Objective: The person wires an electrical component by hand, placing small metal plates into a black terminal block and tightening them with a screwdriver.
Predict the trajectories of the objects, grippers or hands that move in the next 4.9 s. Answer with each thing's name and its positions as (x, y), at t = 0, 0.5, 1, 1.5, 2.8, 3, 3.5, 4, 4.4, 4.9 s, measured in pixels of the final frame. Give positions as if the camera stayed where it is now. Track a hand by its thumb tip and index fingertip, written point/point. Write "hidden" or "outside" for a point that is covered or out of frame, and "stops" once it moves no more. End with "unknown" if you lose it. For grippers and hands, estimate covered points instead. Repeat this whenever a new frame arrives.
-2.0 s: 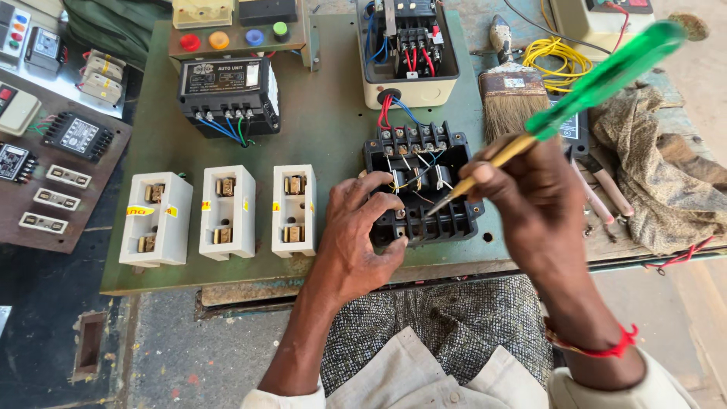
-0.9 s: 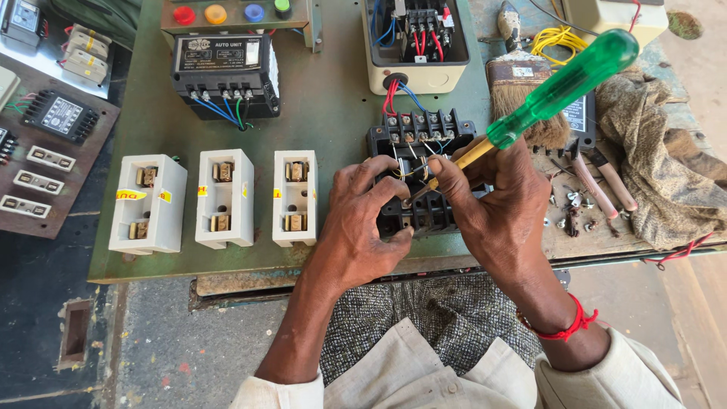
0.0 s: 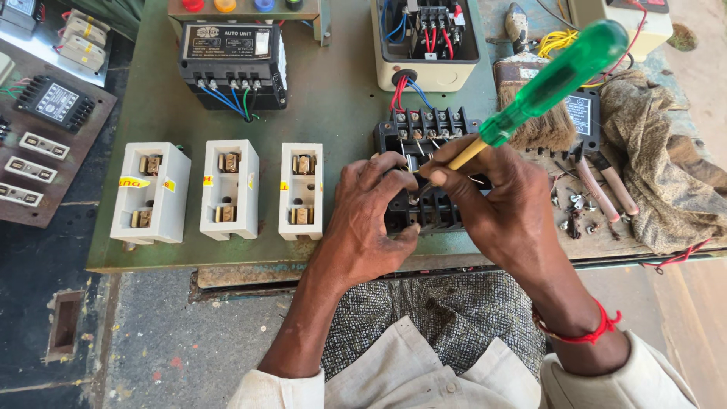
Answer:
green-handled screwdriver: (504, 124) (491, 120) (493, 119) (492, 128) (506, 116) (506, 118) (499, 121) (487, 124) stops
right hand: (431, 172)/(440, 156) (428, 174)/(455, 163) (427, 174)/(445, 138) (427, 172)/(439, 158) (438, 168)/(451, 159) (436, 170)/(452, 158) (430, 174)/(446, 160) (423, 178)/(453, 170) (427, 178)/(453, 167) (425, 181)/(432, 167)

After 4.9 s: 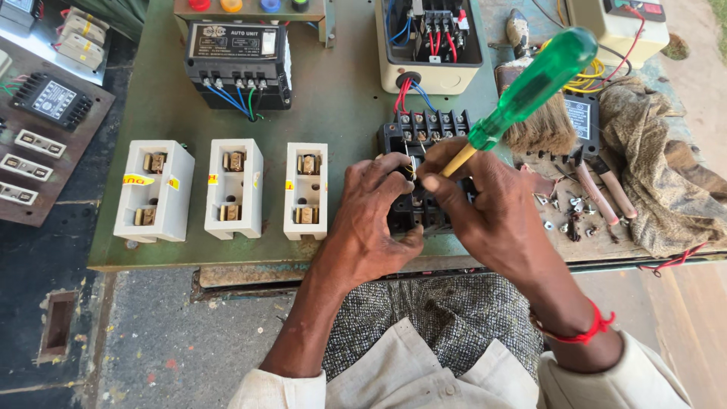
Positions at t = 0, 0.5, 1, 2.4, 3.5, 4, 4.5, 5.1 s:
green-handled screwdriver: (494, 126) (484, 131) (488, 129) (497, 171) (467, 153) (473, 143) (478, 156) (469, 147)
right hand: (428, 181)/(434, 167) (430, 181)/(432, 170) (426, 179)/(443, 171) (432, 167)/(464, 102) (571, 67)/(560, 110) (580, 9)/(533, 94) (606, 10)/(550, 115) outside/(559, 87)

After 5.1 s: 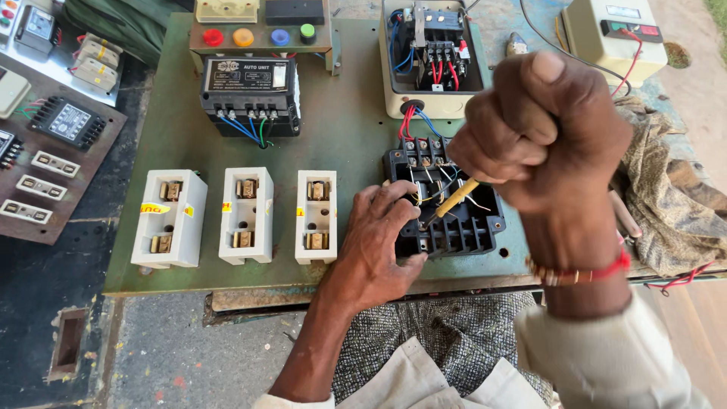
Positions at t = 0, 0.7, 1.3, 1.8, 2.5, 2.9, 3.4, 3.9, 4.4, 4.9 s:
green-handled screwdriver: (468, 186) (458, 189) (457, 198) (473, 177) (500, 141) hidden hidden hidden hidden hidden
left hand: (421, 260)/(416, 216) (433, 224)/(431, 202) (455, 212)/(463, 195) (464, 201)/(471, 185) (518, 199)/(509, 179) (495, 219)/(492, 178) (499, 228)/(507, 191) (520, 209)/(517, 181) (513, 238)/(530, 200) (475, 223)/(478, 199)
right hand: (551, 56)/(551, 131) (539, 59)/(512, 129) (531, 107)/(547, 150) (521, 55)/(515, 145) (552, 130)/(513, 186) (499, 93)/(505, 163) (550, 27)/(535, 135) (533, 127)/(541, 163) (534, 49)/(525, 147) (450, 79)/(463, 149)

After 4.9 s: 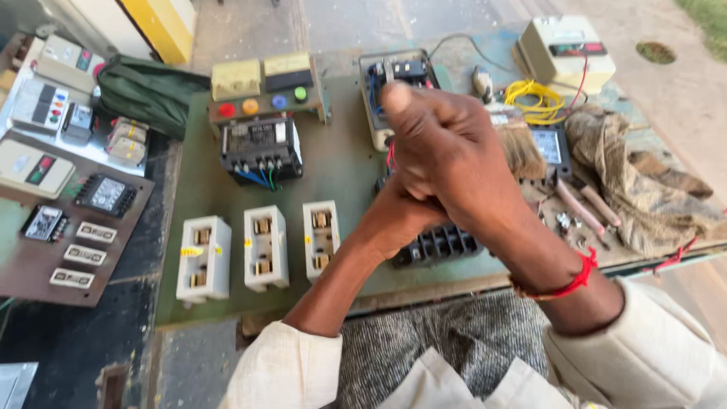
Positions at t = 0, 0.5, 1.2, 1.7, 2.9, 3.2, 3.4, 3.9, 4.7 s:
green-handled screwdriver: hidden (362, 223) (354, 172) (365, 181) (376, 182) stops
left hand: (460, 213)/(460, 189) (399, 222)/(395, 227) (365, 199)/(344, 135) (371, 190)/(379, 153) (570, 220)/(588, 192) (575, 220)/(586, 201) (566, 220)/(575, 205) (565, 223)/(568, 214) (545, 213)/(554, 197)
right hand: (396, 88)/(421, 148) (453, 203)/(452, 183) (442, 228)/(442, 205) (545, 225)/(547, 204) (583, 224)/(571, 216) (577, 235)/(565, 214) (579, 234)/(565, 214) (573, 241)/(555, 230) (568, 201)/(577, 176)

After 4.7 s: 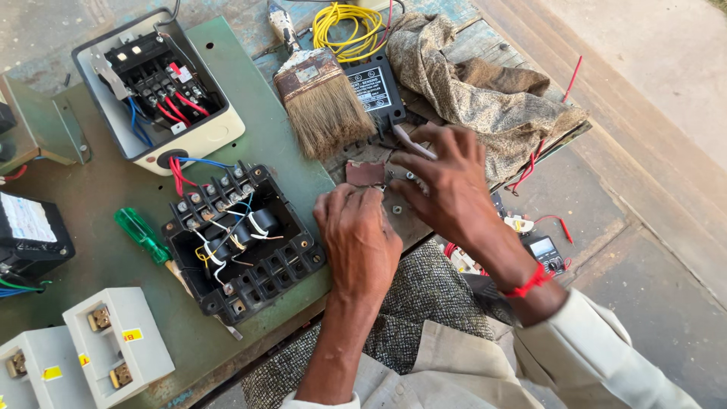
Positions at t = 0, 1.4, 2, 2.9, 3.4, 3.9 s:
reddish-brown sandpaper piece: (365, 173) (409, 144) (409, 147) stops
left hand: (380, 210)/(379, 192) (374, 208)/(376, 195) (370, 207)/(371, 194) (381, 218)/(376, 187) (381, 215)/(374, 191) (361, 209)/(360, 171)
right hand: (397, 189)/(395, 159) (422, 145)/(432, 134) (386, 198)/(390, 182) (406, 196)/(403, 166) (418, 181)/(413, 167) (385, 217)/(395, 207)

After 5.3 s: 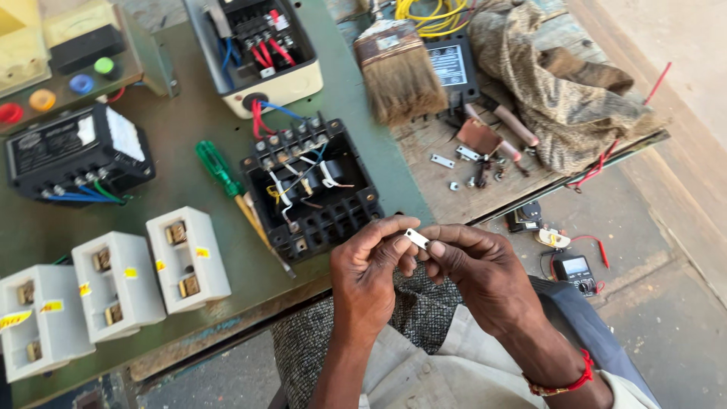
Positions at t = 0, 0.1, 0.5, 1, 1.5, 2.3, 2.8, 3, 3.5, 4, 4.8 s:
small metal plate with two holes: (417, 239) (411, 241) (407, 238) (528, 174) (508, 185) (469, 197) (456, 196) (452, 196) hidden hidden hidden
reddish-brown sandpaper piece: (478, 137) (478, 137) (478, 137) (474, 159) (470, 185) (463, 196) (454, 191) (453, 190) hidden hidden hidden
left hand: (406, 237)/(415, 222) (400, 238)/(407, 224) (402, 237)/(408, 230) (492, 142)/(493, 122) (450, 192)/(458, 182) (448, 211)/(452, 193) (460, 240)/(448, 202) (446, 237)/(448, 204) (446, 235)/(444, 217) stops
right hand: (438, 249)/(421, 236) (433, 250)/(415, 236) (422, 253)/(413, 245) (542, 185)/(532, 171) (521, 194)/(515, 184) (480, 211)/(483, 196) (465, 210)/(462, 186) (461, 209)/(459, 190) (449, 199)/(446, 189) (456, 209)/(451, 190) (457, 207)/(451, 191)

